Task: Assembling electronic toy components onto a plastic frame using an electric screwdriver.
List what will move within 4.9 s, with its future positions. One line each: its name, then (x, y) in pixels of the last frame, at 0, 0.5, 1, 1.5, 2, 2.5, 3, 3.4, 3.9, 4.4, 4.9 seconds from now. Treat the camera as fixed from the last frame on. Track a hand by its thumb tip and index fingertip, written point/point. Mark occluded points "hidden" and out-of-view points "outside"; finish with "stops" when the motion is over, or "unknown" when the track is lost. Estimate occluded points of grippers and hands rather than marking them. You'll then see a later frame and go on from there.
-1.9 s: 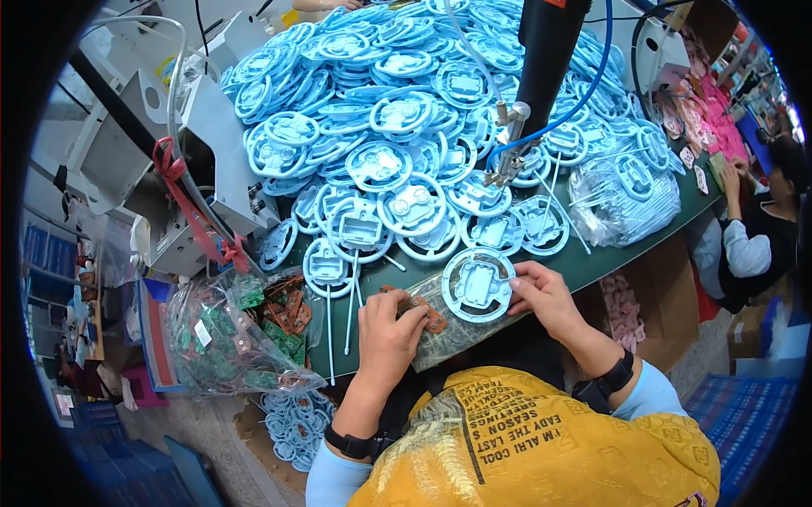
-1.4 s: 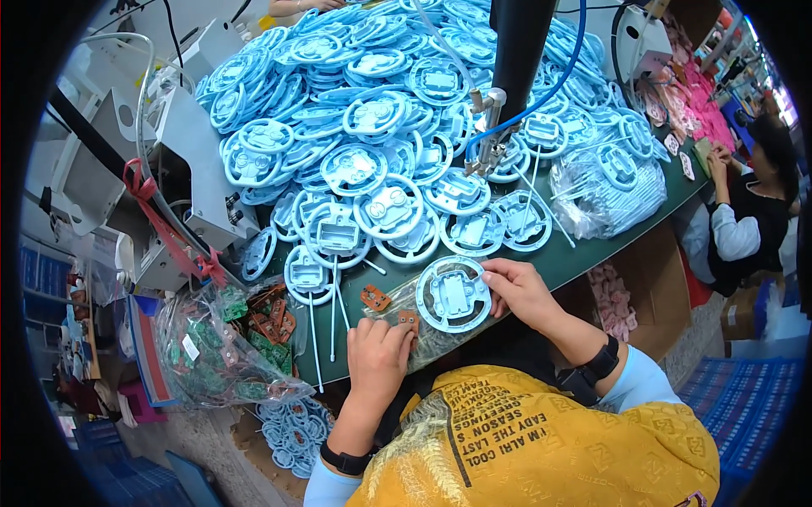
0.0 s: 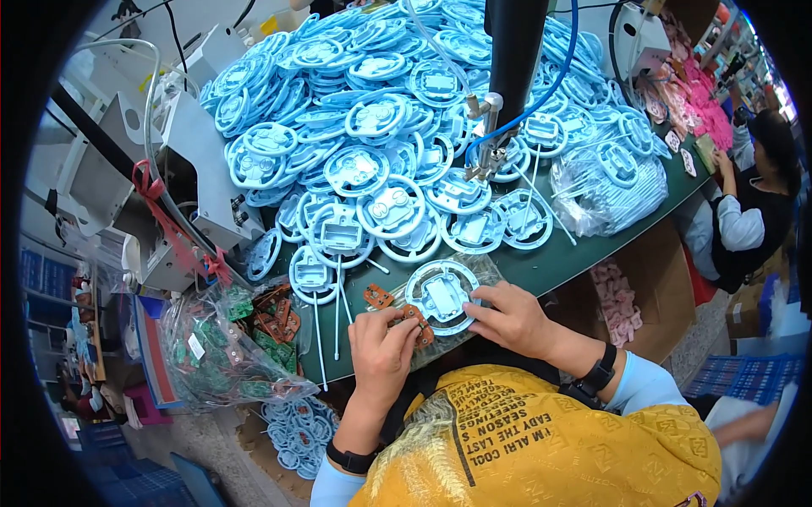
small brown circuit board: (417, 326) (441, 303) (440, 304) (440, 302) (441, 301) (435, 306) (439, 308) (438, 308) (437, 308) (439, 308) (442, 313)
black electric screwdriver: (513, 53) (513, 53) (513, 53) (513, 53) (513, 53) (513, 53) (513, 53) (513, 53) (513, 53) (471, 70) (522, 107)
left hand: (416, 331)/(415, 321) (437, 308)/(440, 297) (437, 311)/(438, 297) (456, 339)/(436, 296) (460, 335)/(437, 298) (455, 337)/(429, 305) (456, 340)/(434, 307) (455, 342)/(435, 305) (454, 342)/(435, 306) (453, 329)/(435, 304) (437, 314)/(425, 311)
right hand: (479, 325)/(469, 310) (480, 326)/(466, 314) (492, 304)/(488, 288) (568, 197)/(563, 193) (559, 198)/(560, 194) (486, 304)/(485, 293) (484, 303)/(484, 293) (482, 303)/(480, 296) (521, 130)/(520, 82) (415, 180)/(403, 81) (438, 189)/(431, 79)

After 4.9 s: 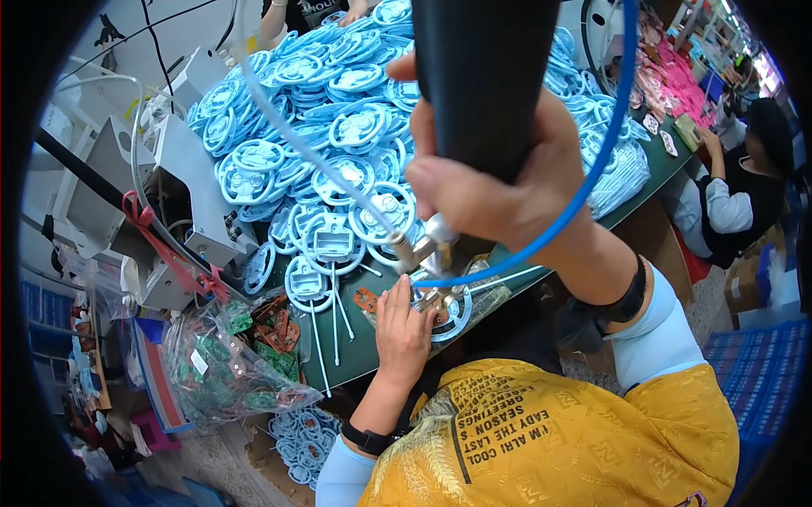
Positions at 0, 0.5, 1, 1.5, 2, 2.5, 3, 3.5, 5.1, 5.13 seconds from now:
black electric screwdriver: (480, 95) (445, 114) (449, 95) (411, 102) (380, 107) (452, 128) (443, 162) (465, 135) (479, 7) (479, 7)
left hand: (432, 312)/(420, 310) (432, 313)/(424, 305) (431, 313)/(426, 303) (432, 319)/(430, 303) (434, 317)/(431, 300) (422, 312)/(426, 294) (424, 314)/(422, 292) (431, 313)/(428, 295) (337, 206)/(340, 189) (336, 203)/(341, 188)
right hand: (415, 179)/(400, 81) (394, 219)/(388, 135) (386, 202)/(382, 115) (368, 191)/(367, 117) (361, 192)/(359, 121) (397, 236)/(382, 143) (395, 287)/(380, 194) (411, 239)/(400, 145) (499, 250)/(498, 226) (493, 260)/(491, 237)

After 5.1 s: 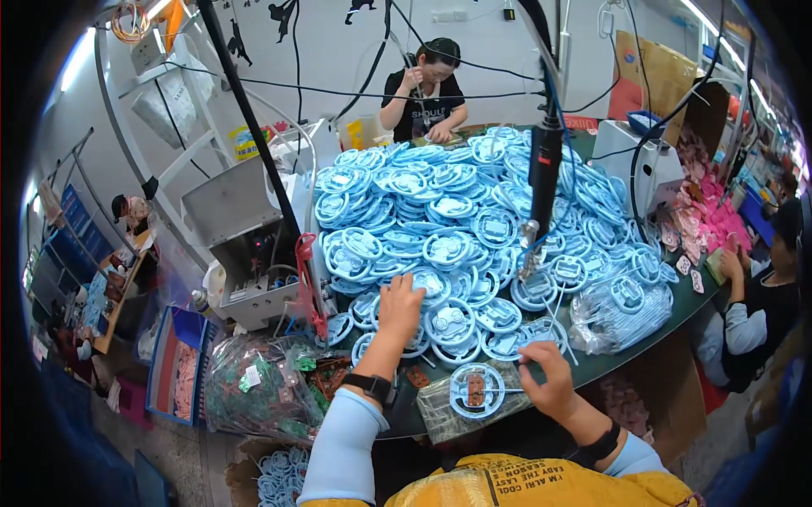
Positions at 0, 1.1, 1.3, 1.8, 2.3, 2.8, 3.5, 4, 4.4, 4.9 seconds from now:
black electric screwdriver: (544, 175) (544, 175) (544, 175) (544, 175) (544, 175) (544, 175) (544, 175) (544, 175) (520, 190) (532, 159)
light blue steering wheel front cover: (424, 289) (478, 387) (479, 387) (480, 389) (480, 390) (479, 392) (485, 378) (474, 389) stops
left hand: (413, 301)/(420, 290) (454, 393)/(457, 380) (457, 394)/(460, 379) (457, 396)/(462, 381) (457, 397)/(463, 384) (466, 390)/(467, 387) (471, 374)/(468, 363) (470, 313)/(458, 288) (501, 275)/(487, 255) (458, 256)/(463, 242)
right hand: (525, 368)/(527, 350) (476, 417)/(476, 360) (475, 416)/(475, 360) (476, 416)/(477, 361) (477, 418)/(475, 365) (473, 420)/(476, 366) (585, 233)/(589, 198) (541, 249)/(546, 213) (515, 265)/(515, 243) (559, 300)/(574, 289)

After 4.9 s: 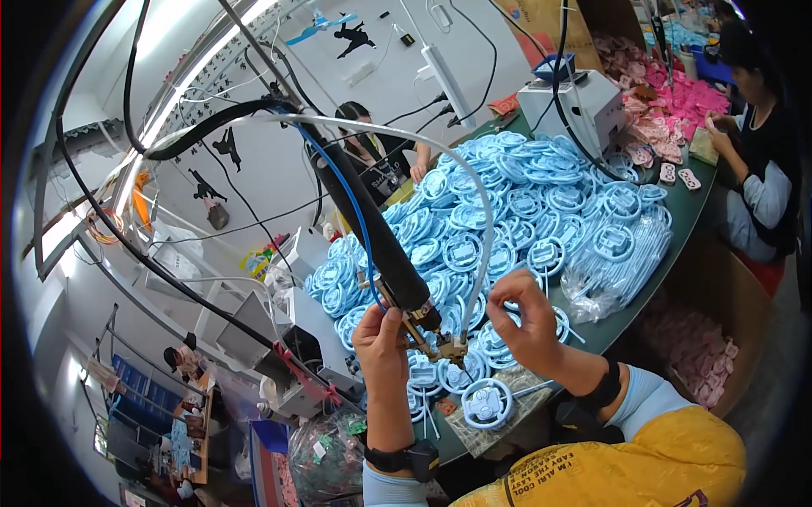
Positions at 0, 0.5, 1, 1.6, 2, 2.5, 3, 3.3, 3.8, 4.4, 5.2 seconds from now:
thin light blue antenna rod: (529, 389) (529, 389) (529, 389) (529, 389) (529, 389) (529, 389) (529, 389) (529, 389) (529, 389) (529, 389) (546, 383)
black electric screwdriver: (373, 231) (378, 236) (380, 231) (374, 232) (376, 230) (377, 233) (390, 239) (390, 240) (398, 245) (411, 277) (413, 288)
left hand: (393, 312)/(394, 300) (400, 313)/(401, 304) (416, 309)/(407, 300) (419, 314)/(410, 301) (421, 311)/(413, 302) (423, 314)/(415, 302) (429, 319)/(419, 304) (428, 319)/(421, 303) (433, 320)/(427, 306) (465, 358)/(445, 337) (495, 427)/(484, 401)
right hand: (489, 308)/(495, 293) (465, 352)/(478, 333) (433, 330)/(444, 302) (435, 326)/(440, 311) (433, 321)/(439, 306) (436, 320)/(432, 311) (442, 322)/(434, 313) (443, 323)/(434, 313) (448, 328)/(440, 317) (424, 306)/(423, 277) (401, 307)/(409, 280)

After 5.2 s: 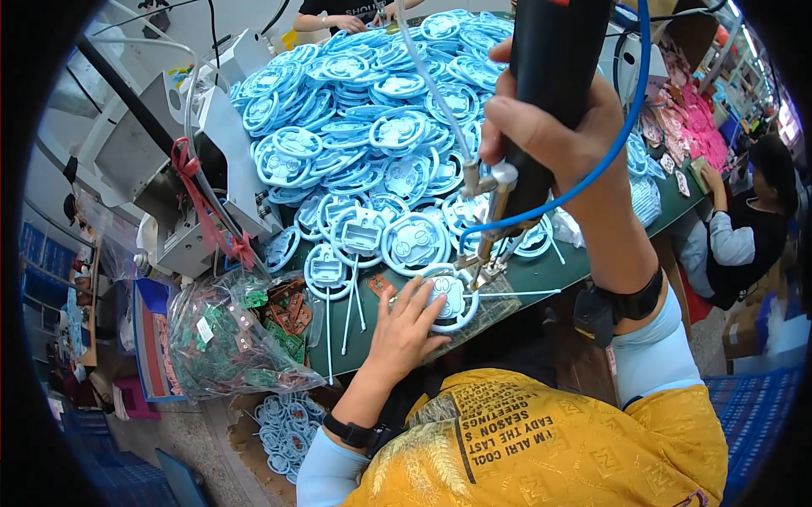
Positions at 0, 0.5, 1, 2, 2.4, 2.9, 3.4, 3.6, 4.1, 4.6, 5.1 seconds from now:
light blue steering wheel back shell: hidden (440, 318) (441, 318) (440, 314) (442, 316) (443, 317) (414, 311) (381, 312) (407, 315) (429, 316) (428, 320)
thin light blue antenna rod: (510, 294) (492, 281) (480, 288) (478, 289) (473, 295) (481, 291) (488, 287) (446, 370) (484, 289) hidden hidden
black electric screwdriver: (548, 82) (545, 90) (487, 114) (440, 96) (399, 118) (369, 130) (573, 87) (619, 111) (590, 97) (478, 125) (459, 139)
light blue steering wheel front cover: (445, 298) hidden hidden hidden hidden hidden hidden (393, 305) hidden hidden hidden
left hand: (440, 330)/(439, 294) (428, 298)/(418, 286) (445, 338)/(428, 294) (447, 347)/(420, 298) (447, 351)/(424, 297) (448, 349)/(425, 296) (419, 336)/(406, 292) (382, 334)/(373, 296) (407, 341)/(397, 296) (429, 336)/(424, 301) (428, 336)/(423, 301)
right hand: (485, 106)/(493, 75) (481, 115)/(479, 60) (422, 173)/(433, 118) (385, 162)/(405, 113) (357, 177)/(377, 133) (349, 205)/(363, 152) (526, 45)/(526, 24) (591, 49)/(588, 35) (554, 76)/(544, 51) (442, 193)/(460, 143) (430, 233)/(457, 181)

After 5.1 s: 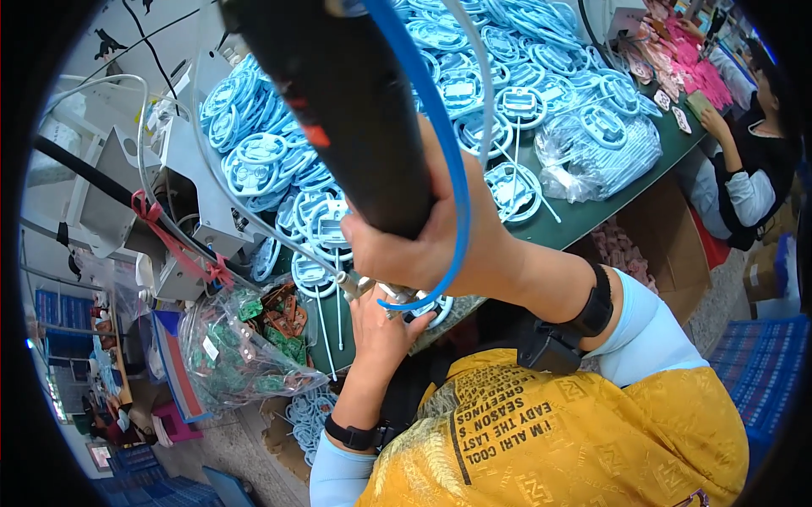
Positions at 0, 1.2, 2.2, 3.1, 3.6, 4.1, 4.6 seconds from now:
light blue steering wheel back shell: (422, 302) (372, 313) (409, 281) (309, 338) (413, 284) stops
thin light blue antenna rod: hidden (439, 349) (475, 250) (377, 313) (475, 256) (478, 255) (471, 259)
black electric screwdriver: (355, 120) (484, 37) outside outside outside (411, 51) (406, 70)
left hand: (423, 319)/(410, 285) (374, 337)/(356, 297) (412, 302)/(391, 259) (300, 152)/(203, 92) (395, 302)/(386, 296) (429, 309)/(401, 264) (425, 308)/(405, 270)
right hand: (345, 234)/(363, 168) (427, 32)/outside (427, 55)/(437, 14) (358, 69)/(364, 18) (348, 58)/(351, 1) (359, 133)/(355, 81) (354, 168)/(346, 115)

